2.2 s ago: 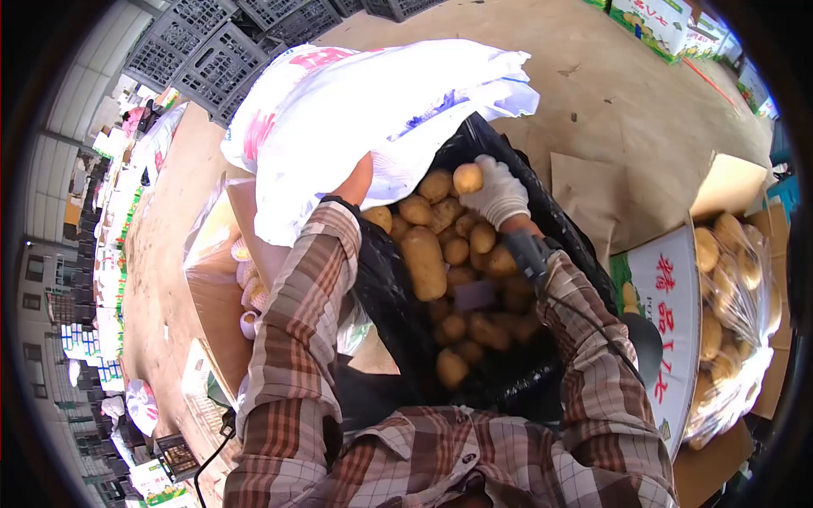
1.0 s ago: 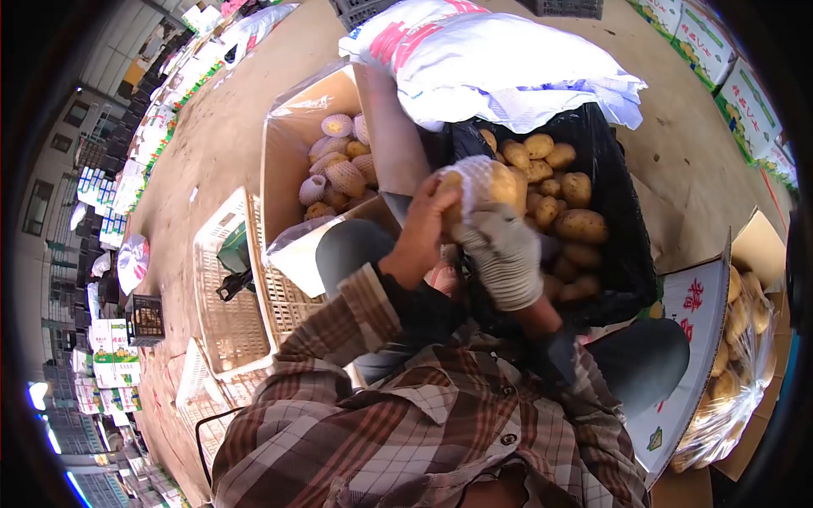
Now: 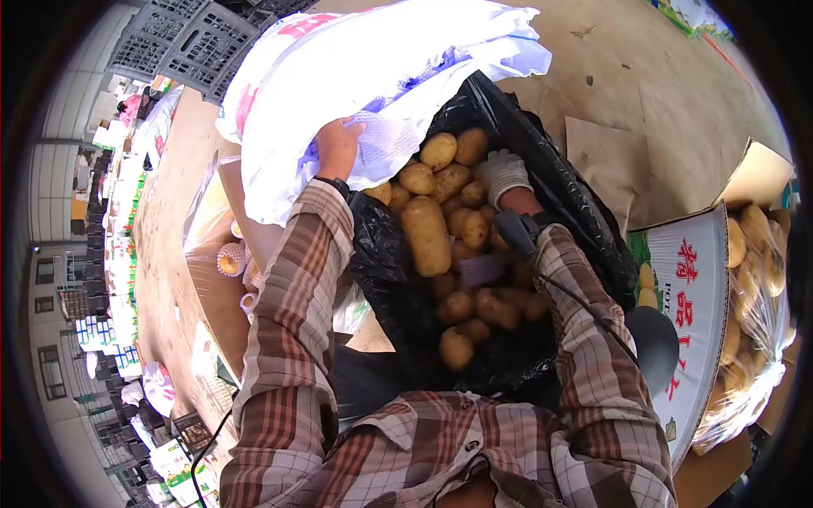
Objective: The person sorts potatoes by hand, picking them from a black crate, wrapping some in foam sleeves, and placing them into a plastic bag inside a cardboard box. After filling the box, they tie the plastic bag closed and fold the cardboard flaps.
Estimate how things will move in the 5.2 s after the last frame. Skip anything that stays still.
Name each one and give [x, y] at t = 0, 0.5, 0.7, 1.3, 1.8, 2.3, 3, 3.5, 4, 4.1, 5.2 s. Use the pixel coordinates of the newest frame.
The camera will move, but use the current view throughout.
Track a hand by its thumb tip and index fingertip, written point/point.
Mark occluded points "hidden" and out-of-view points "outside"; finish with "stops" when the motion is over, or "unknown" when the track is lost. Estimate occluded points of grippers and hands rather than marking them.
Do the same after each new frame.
oval yellow potato: hidden [479, 187] [439, 213] [363, 265] [225, 232] [240, 243] [240, 243] [240, 243] [240, 243] [240, 243] hidden
white foam net sleeve: hidden [380, 154] [407, 189] [353, 237] [225, 227] [240, 246] [240, 246] [240, 246] [240, 246] [240, 246] hidden
small oval yellow potato: [438, 150] [438, 150] [438, 150] [438, 150] [438, 150] [446, 156] [460, 169] [415, 272] [365, 344] [341, 351] hidden
white foam net sleeve: hidden hidden hidden hidden hidden hidden [397, 189] [361, 249] [364, 306] [355, 329] hidden
left hand: [364, 121]/[358, 127] [373, 186]/[373, 172] [402, 267]/[413, 229] [314, 335]/[316, 298] [206, 260]/[198, 248] [383, 134]/[382, 122] [368, 171]/[366, 169] [348, 260]/[351, 251] [324, 355]/[351, 328] [312, 360]/[326, 331] [361, 156]/[366, 141]
right hand: [491, 174]/[488, 162] [476, 199]/[497, 170] [443, 206]/[442, 197] [349, 352]/[351, 346] [405, 248]/[415, 233] [429, 159]/[422, 146] [465, 176]/[465, 152] [418, 318]/[421, 228] [374, 333]/[364, 314] [374, 313]/[367, 301] [457, 163]/[452, 150]

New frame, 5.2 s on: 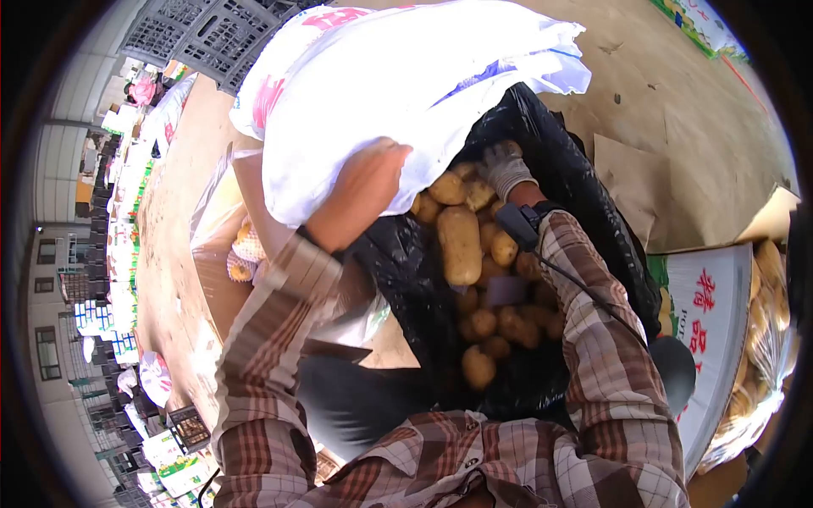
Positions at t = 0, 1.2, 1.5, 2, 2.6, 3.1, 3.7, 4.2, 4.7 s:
smooth yellow potato: hidden [465, 229] [416, 349] [406, 367] [225, 344] hidden hidden hidden hidden
white foam net sleeve: hidden [404, 231] [384, 321] [387, 353] [246, 338] hidden hidden hidden hidden
long large potato: [460, 244] [460, 244] [460, 244] [460, 244] [460, 244] [454, 226] [455, 243] [468, 279] [553, 320]
left hand: [403, 164]/[408, 149] [398, 237]/[378, 225] [381, 354]/[395, 314] [350, 419]/[367, 372] [237, 335]/[223, 317] [373, 162]/[373, 158] [303, 169]/[298, 159] [323, 188]/[327, 177] [400, 272]/[394, 269]
right hand: [489, 176]/[483, 162] [504, 233]/[479, 176] [439, 392]/[420, 296] [447, 325]/[422, 316] [418, 358]/[424, 333] [447, 256]/[450, 220] [449, 260]/[450, 214] [457, 283]/[478, 226] [600, 319]/[567, 290]

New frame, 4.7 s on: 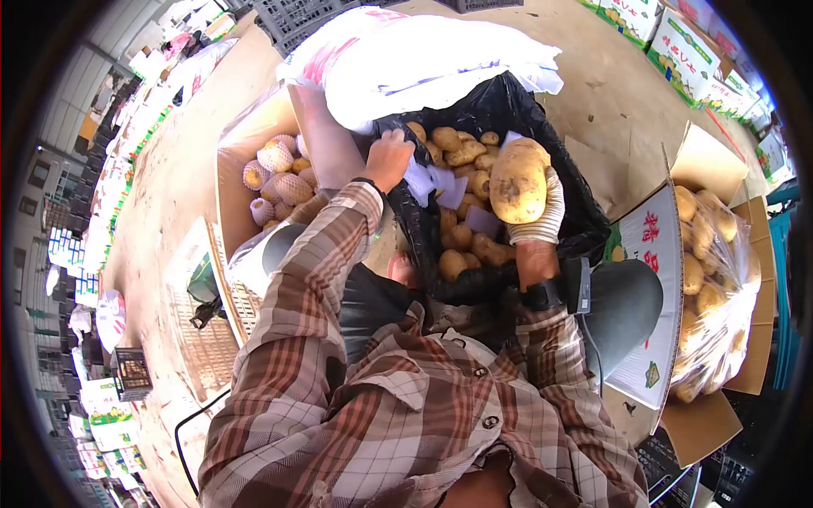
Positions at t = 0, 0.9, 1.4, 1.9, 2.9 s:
long large potato: [520, 180] [431, 172] [359, 203] [283, 157] hidden
white foam net sleeve: [417, 178] [390, 174] [391, 158] [282, 139] hidden
large thick potato: [516, 192] [516, 192] [516, 192] [516, 192] [500, 142]
white foam net sleeve: hidden hidden hidden [419, 177] [428, 123]
left hand: [411, 153]/[408, 150] [391, 173]/[431, 158] [344, 201]/[362, 176] [276, 142]/[273, 137] [422, 129]/[429, 123]
right hand: [551, 168]/[527, 154] [489, 145]/[476, 140] [400, 142]/[396, 143] [501, 125]/[504, 117] [518, 118]/[510, 125]

